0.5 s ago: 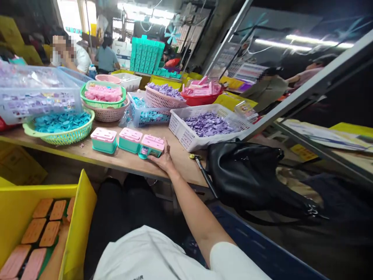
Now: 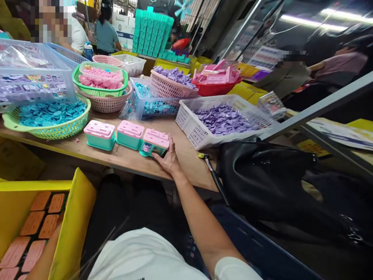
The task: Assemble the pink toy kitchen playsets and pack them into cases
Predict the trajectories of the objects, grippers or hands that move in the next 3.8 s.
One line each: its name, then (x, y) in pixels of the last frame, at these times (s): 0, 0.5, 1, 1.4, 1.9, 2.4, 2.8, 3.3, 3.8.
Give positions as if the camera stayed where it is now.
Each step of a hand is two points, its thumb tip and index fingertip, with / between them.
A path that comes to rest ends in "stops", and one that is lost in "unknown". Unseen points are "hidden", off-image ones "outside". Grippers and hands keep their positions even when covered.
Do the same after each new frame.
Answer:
pink and teal toy playset: (100, 135) (100, 135) (100, 135) (103, 134) (121, 129) (119, 131) (116, 136) (113, 131) (100, 135)
pink and teal toy playset: (130, 135) (130, 135) (130, 135) (127, 134) (145, 129) (149, 125) (139, 131) (137, 126) (136, 130)
pink and teal toy playset: (155, 142) (168, 140) (168, 140) (168, 140) (168, 140) (168, 140) (168, 140) (168, 140) (158, 128)
pink and teal toy playset: hidden (137, 158) (203, 156) (197, 147) stops
right hand: (152, 153)/(168, 133) (196, 154)/(196, 138) (196, 157)/(212, 139) (127, 141)/(127, 123) (148, 135)/(144, 118) (153, 135)/(142, 112) (131, 121)/(139, 126) (152, 136)/(151, 121) (160, 138)/(149, 120)

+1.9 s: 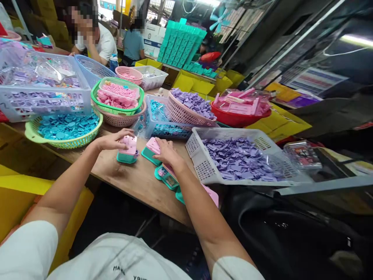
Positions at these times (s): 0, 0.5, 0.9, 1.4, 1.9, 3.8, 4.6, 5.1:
pink and teal toy playset: (127, 149) (126, 148) (122, 152) (120, 149) (107, 151) stops
pink and teal toy playset: (152, 150) (156, 149) (145, 153) (144, 150) (139, 153) (126, 167) stops
pink and teal toy playset: (168, 176) (168, 176) (168, 176) (168, 176) (164, 156) (163, 168) (165, 161) (165, 161)
pink and teal toy playset: (207, 197) (207, 197) (207, 197) (207, 197) (207, 197) (181, 174) (179, 169) (179, 169)
left hand: (134, 150)/(137, 142) (129, 149)/(132, 132) (130, 155)/(133, 141) (136, 155)/(139, 136) (149, 157)/(154, 145) (160, 166)/(169, 155) (72, 128)/(73, 127) (65, 126)/(63, 122)
right hand: (154, 156)/(153, 138) (158, 160)/(153, 133) (139, 142)/(147, 146) (156, 164)/(159, 145) (165, 164)/(158, 143) (177, 177)/(180, 162) (90, 129)/(87, 129) (91, 135)/(89, 135)

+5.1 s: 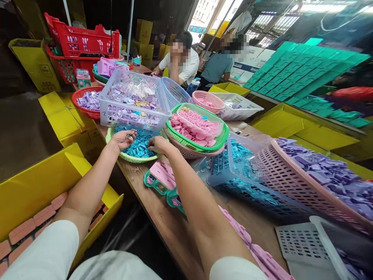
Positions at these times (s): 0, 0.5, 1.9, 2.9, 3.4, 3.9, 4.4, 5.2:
handful of small blue plastic pieces: (129, 138) (132, 139) (133, 139) (127, 135) (126, 133) stops
left hand: (134, 134)/(135, 131) (134, 132)/(136, 129) (135, 137)/(140, 130) (126, 128)/(128, 126) (128, 127)/(129, 125) (129, 126)/(130, 125) (126, 125)/(126, 125) (126, 125)/(126, 126)
right hand: (150, 149)/(148, 148) (140, 140)/(138, 139) unknown

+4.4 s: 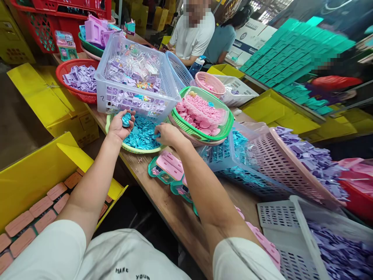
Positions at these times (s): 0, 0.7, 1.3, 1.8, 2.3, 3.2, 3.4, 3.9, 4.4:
handful of small blue plastic pieces: (126, 120) (126, 121) (126, 121) (127, 122) (127, 122) (136, 123) stops
left hand: (126, 111)/(127, 111) (127, 111)/(128, 112) (129, 109)/(128, 112) (131, 109)/(130, 113) (131, 110)/(131, 114) (147, 122)/(144, 124) (146, 123)/(145, 125) (138, 125)/(138, 126) (139, 127)/(139, 128)
right hand: (156, 139)/(153, 136) (150, 135)/(147, 134) (151, 123)/(154, 121) (147, 123)/(149, 124) (143, 143)/(141, 143) (147, 127)/(146, 124) (143, 119)/(143, 124) (138, 142)/(137, 136) (145, 119)/(147, 126)

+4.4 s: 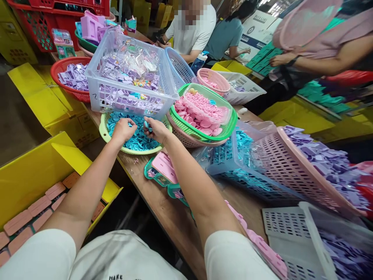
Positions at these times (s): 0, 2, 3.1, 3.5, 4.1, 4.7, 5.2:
handful of small blue plastic pieces: (130, 124) (213, 206) (236, 252) (220, 245) (209, 239) (174, 179) (151, 140)
small blue oval plastic piece: hidden outside (293, 270) (286, 268) (283, 271) stops
left hand: (135, 127)/(135, 128) (249, 239)/(221, 219) (260, 273)/(242, 262) (232, 237)/(240, 250) (222, 242)/(224, 236) (183, 170)/(189, 168) (158, 134)/(164, 134)
right hand: (141, 119)/(144, 126) outside (306, 277)/(294, 272) (298, 270)/(285, 265) (255, 279)/(247, 267) (181, 173)/(175, 167) (159, 126)/(163, 128)

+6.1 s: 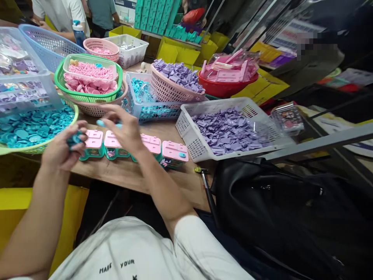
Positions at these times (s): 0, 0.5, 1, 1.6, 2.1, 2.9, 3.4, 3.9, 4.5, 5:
handful of small blue plastic pieces: (75, 139) (133, 171) (132, 172) (124, 171) (122, 172) (114, 171) (119, 173) (98, 166) (93, 168) (139, 179)
small blue oval plastic piece: (101, 123) (156, 148) stops
small blue oval plastic piece: hidden hidden hidden (146, 160) (124, 144) stops
small blue oval plastic piece: hidden hidden hidden hidden hidden hidden hidden (98, 150) (94, 145) (95, 142)
left hand: (81, 129)/(85, 124) (131, 157)/(141, 157) (128, 159)/(140, 157) (123, 161)/(130, 158) (126, 162)/(129, 161) (113, 157)/(123, 154) (128, 162)/(127, 166) (100, 155)/(102, 156) (82, 159)/(96, 150) (141, 171)/(147, 168)
right hand: (102, 121)/(100, 112) (155, 146)/(153, 147) (140, 170)/(136, 164) (147, 155)/(142, 152) (126, 142)/(126, 145) (127, 146)/(125, 141) (121, 158)/(120, 149) (101, 147)/(100, 150) (94, 144)/(95, 147) (147, 177)/(145, 175)

